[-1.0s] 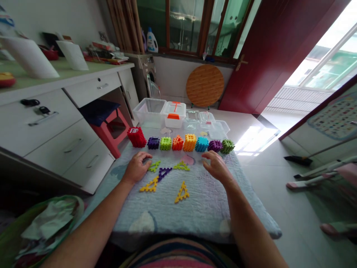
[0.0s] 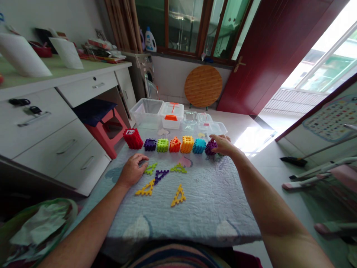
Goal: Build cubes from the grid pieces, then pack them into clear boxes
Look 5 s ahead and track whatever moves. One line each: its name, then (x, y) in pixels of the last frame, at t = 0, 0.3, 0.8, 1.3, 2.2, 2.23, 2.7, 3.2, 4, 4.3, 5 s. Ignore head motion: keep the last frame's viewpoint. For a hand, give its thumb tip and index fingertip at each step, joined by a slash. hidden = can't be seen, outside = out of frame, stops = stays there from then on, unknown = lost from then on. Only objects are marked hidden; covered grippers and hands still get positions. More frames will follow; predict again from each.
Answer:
lime green triangle piece: (151, 168) (151, 168) (151, 168) (149, 168) (148, 169) (148, 169) (148, 170) (151, 165) (181, 167) stops
left hand: (147, 163)/(148, 161) (147, 163)/(148, 161) (147, 163)/(149, 161) (148, 175)/(153, 165) (144, 172)/(144, 168) (144, 172)/(144, 169) (142, 173)/(144, 171) (144, 170)/(145, 168) (176, 171)/(178, 167) stops
right hand: (213, 150)/(208, 138) (212, 148)/(209, 137) (182, 171)/(180, 169) (185, 167)/(182, 164) (189, 170)/(185, 167) (189, 169)/(185, 167) (186, 167)/(183, 167) (187, 167)/(184, 167) (191, 165)/(188, 161) (189, 166)/(185, 164) (189, 167)/(186, 166)

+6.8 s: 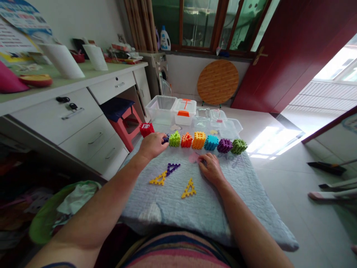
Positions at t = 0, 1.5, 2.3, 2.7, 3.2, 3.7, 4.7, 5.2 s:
dark purple triangle piece: (172, 168) (166, 156) (161, 146) (163, 136) stops
yellow triangle piece: (160, 179) (160, 179) (160, 179) (160, 179) (160, 179) (163, 175) (176, 166) (182, 164)
yellow triangle piece: (190, 190) (190, 190) (190, 190) (190, 190) (190, 190) (189, 189) (190, 176) (187, 162)
left hand: (166, 144)/(166, 140) (159, 162)/(158, 164) (157, 151)/(156, 150) (159, 140)/(158, 139) (159, 152)/(158, 148) (162, 177)/(163, 174) (169, 170)/(169, 171) (180, 174)/(181, 162)
right hand: (200, 163)/(198, 160) (194, 168)/(190, 166) (194, 168)/(191, 166) (194, 168)/(191, 166) (195, 168)/(191, 166) (195, 181)/(189, 180) (197, 171)/(192, 171) (195, 160)/(191, 159)

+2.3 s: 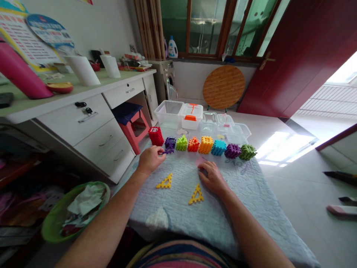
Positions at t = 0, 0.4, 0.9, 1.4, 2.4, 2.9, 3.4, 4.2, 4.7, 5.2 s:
dark purple triangle piece: (168, 150) (171, 140) stops
yellow triangle piece: (166, 182) (166, 182) (166, 182) (172, 179) (184, 171) (191, 169) (191, 168) (192, 169) (208, 138) (207, 139)
yellow triangle piece: (197, 196) (197, 196) (197, 196) (197, 195) (197, 182) (195, 167) (192, 167) (192, 168) (208, 137) (208, 138)
left hand: (164, 155)/(164, 154) (167, 143)/(166, 143) (167, 156)/(166, 152) (169, 182)/(170, 178) (177, 174)/(176, 176) (187, 179)/(188, 167) (187, 172)/(187, 170) (187, 172)/(187, 173) (203, 144)/(202, 142) (206, 142)/(203, 142)
right hand: (201, 173)/(198, 171) (202, 173)/(199, 171) (202, 174)/(199, 171) (202, 187)/(197, 186) (205, 176)/(200, 176) (202, 166)/(198, 164) (200, 168)/(197, 166) (203, 168)/(200, 167) (208, 167)/(204, 166) (207, 167)/(204, 166)

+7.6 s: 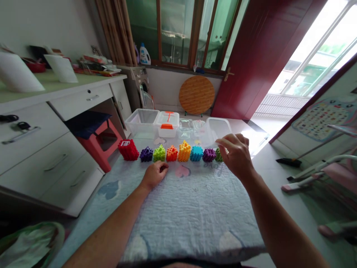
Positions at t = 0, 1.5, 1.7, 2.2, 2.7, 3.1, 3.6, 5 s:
small clear plastic box: (219, 132) (184, 178) stops
stack of olive green grid pieces: (219, 153) (220, 153) (220, 153) (219, 149) (185, 172) (182, 177) (181, 180) (185, 180)
right hand: (221, 145)/(213, 144) (223, 160)/(218, 150) (222, 159)/(218, 151) (219, 158)/(215, 147) (186, 183)/(183, 172) (184, 184)/(183, 177) (184, 182)/(183, 177) (190, 176)/(189, 181)

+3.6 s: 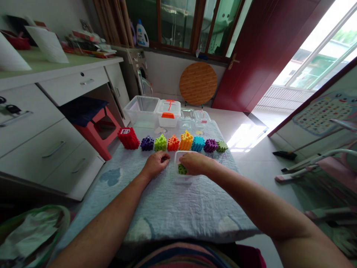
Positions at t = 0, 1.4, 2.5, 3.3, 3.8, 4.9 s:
stack of olive green grid pieces: (221, 147) (221, 147) hidden (221, 147) (222, 150) (184, 164)
right hand: (186, 170)/(184, 167) (191, 166)/(190, 170) (201, 146)/(195, 147) (221, 154)/(218, 146) (223, 156)/(221, 149) (189, 172)/(185, 161)

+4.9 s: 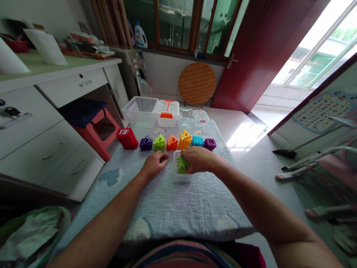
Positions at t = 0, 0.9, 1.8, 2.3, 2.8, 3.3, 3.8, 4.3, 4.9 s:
small clear plastic box: (185, 166) (185, 166) (185, 166) (187, 167) (190, 167) (211, 153) (224, 124) (217, 131) (216, 130)
stack of olive green grid pieces: (183, 163) (182, 164) (184, 166) (185, 166) (188, 167) (210, 153) (222, 125) (216, 130) (216, 129)
left hand: (168, 161)/(169, 160) (168, 161)/(169, 160) (170, 162)/(171, 161) (174, 166)/(176, 164) (177, 167)/(179, 160) (170, 159)/(169, 158) stops
right hand: (187, 171)/(184, 161) (189, 164)/(185, 164) (197, 173)/(195, 152) (192, 181)/(194, 150) (200, 178)/(198, 158) (226, 163)/(224, 164) (232, 132)/(230, 132) (226, 135)/(222, 135) (225, 133)/(222, 133)

